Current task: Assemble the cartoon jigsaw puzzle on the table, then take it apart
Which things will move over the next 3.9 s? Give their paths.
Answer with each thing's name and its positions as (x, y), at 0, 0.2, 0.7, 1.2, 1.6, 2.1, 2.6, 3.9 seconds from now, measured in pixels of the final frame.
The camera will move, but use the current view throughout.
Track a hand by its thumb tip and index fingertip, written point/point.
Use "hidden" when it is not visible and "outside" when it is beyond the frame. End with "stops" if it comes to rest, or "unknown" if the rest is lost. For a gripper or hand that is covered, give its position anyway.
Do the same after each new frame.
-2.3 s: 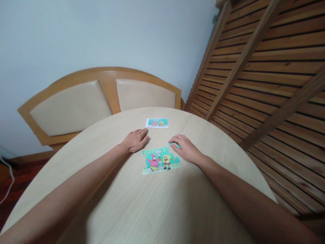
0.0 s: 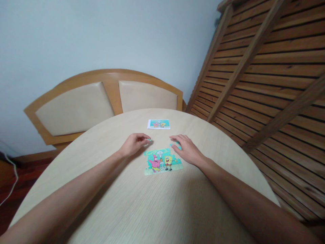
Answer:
small turquoise puzzle piece: (150, 140) (159, 149) (172, 143) (171, 148) (171, 150) hidden hidden hidden
small turquoise puzzle piece: (147, 142) (147, 142) (147, 142) (147, 142) (147, 142) (147, 142) (148, 142) (161, 151)
left hand: (150, 141)/(151, 140) (159, 150)/(159, 149) (167, 167)/(169, 156) (167, 178)/(171, 168) (167, 178)/(171, 168) (167, 173)/(170, 165) (148, 145)/(150, 141) (161, 152)/(160, 148)
right hand: (172, 145)/(169, 139) (165, 149)/(164, 148) (171, 144)/(172, 143) (173, 149)/(170, 150) (172, 150)/(169, 150) (174, 152)/(173, 150) (176, 148)/(174, 147) (162, 153)/(160, 154)

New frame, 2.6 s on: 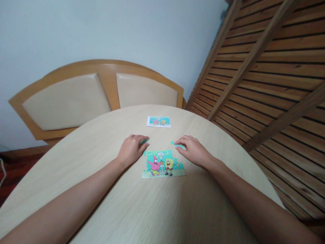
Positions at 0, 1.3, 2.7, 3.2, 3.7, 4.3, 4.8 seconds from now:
small turquoise puzzle piece: (147, 140) (161, 150) (171, 151) hidden hidden hidden hidden
left hand: (147, 143)/(149, 139) (161, 151)/(160, 147) (165, 177)/(172, 167) stops
right hand: (177, 147)/(174, 145) (162, 153)/(160, 154) (174, 149)/(173, 150) (180, 148)/(181, 146) (181, 150)/(181, 147) (178, 151)/(177, 152) (177, 152)/(176, 152)

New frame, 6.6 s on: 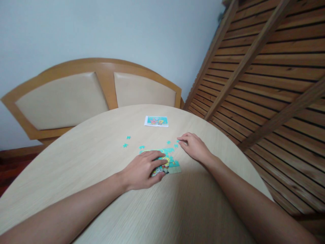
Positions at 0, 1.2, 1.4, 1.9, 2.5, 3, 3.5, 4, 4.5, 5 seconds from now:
small turquoise puzzle piece: (178, 141) (180, 142) (180, 142) (180, 142) hidden hidden (179, 141) (176, 149) (175, 152) (174, 153)
left hand: (164, 174)/(169, 164) (137, 144)/(137, 144) (137, 145)/(138, 145) (139, 144)/(142, 143) (141, 144)/(144, 143) (157, 170)/(164, 163) stops
right hand: (180, 141)/(177, 140) (183, 141)/(178, 141) (181, 141)/(177, 141) (180, 143)/(179, 141) (178, 141)/(174, 137) (178, 143)/(175, 144) (182, 141)/(176, 140) (176, 150)/(174, 150) (176, 152)/(174, 153) (175, 153)/(173, 153)

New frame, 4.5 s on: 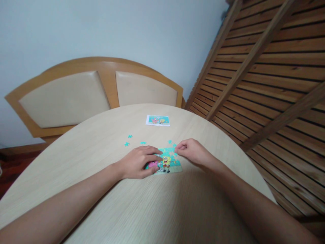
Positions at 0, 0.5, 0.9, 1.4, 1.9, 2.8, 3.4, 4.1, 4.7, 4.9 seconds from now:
small turquoise puzzle piece: (170, 142) (170, 142) (170, 142) (170, 142) (170, 142) (170, 142) (170, 142) (170, 142) (179, 143) (179, 144)
right hand: (177, 152)/(175, 152) (176, 152)/(174, 153) (175, 152)/(176, 154) (176, 145)/(173, 142) (178, 148)/(179, 146) (174, 151)/(172, 153) (174, 152)/(173, 153) (174, 150)/(171, 143) (179, 144)/(177, 142) (178, 145)/(179, 143)

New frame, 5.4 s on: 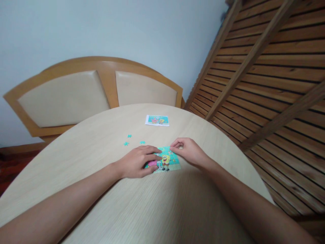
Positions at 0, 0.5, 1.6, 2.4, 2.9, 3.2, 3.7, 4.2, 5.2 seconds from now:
partly assembled cartoon jigsaw puzzle: (161, 160) (161, 160) (162, 161) (173, 147) (169, 151) (163, 152) (161, 155) stops
small turquoise puzzle piece: (143, 142) (143, 142) (143, 142) (142, 142) (143, 147) (144, 147) (146, 152) (147, 152) (148, 154)
left hand: (157, 168)/(164, 160) (157, 168)/(163, 161) (157, 165)/(166, 158) (144, 144)/(147, 142) (138, 148)/(145, 146) (144, 147)/(147, 147) (147, 151)/(148, 153) (146, 150)/(147, 152) (146, 155)/(148, 153)
right hand: (170, 149)/(170, 149) (170, 150)/(170, 151) (164, 154)/(163, 150) (169, 150)/(166, 141) (160, 156)/(158, 145) (153, 151)/(153, 146) (155, 150)/(151, 148) stops

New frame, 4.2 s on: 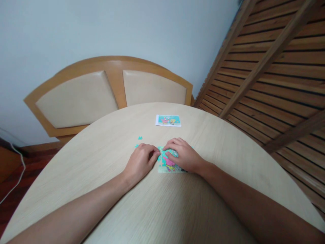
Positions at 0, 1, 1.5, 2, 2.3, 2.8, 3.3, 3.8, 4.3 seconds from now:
small turquoise puzzle piece: (140, 138) (140, 138) (140, 138) (140, 138) (144, 144) (150, 150) (160, 156) (160, 159) (160, 159)
left hand: (158, 153)/(159, 155) (158, 159)/(160, 157) (159, 162)/(163, 163) (139, 143)/(141, 136) (144, 146)/(146, 145) (149, 150)/(152, 149) (159, 159)/(161, 161) (160, 162)/(162, 160) (159, 163)/(162, 160)

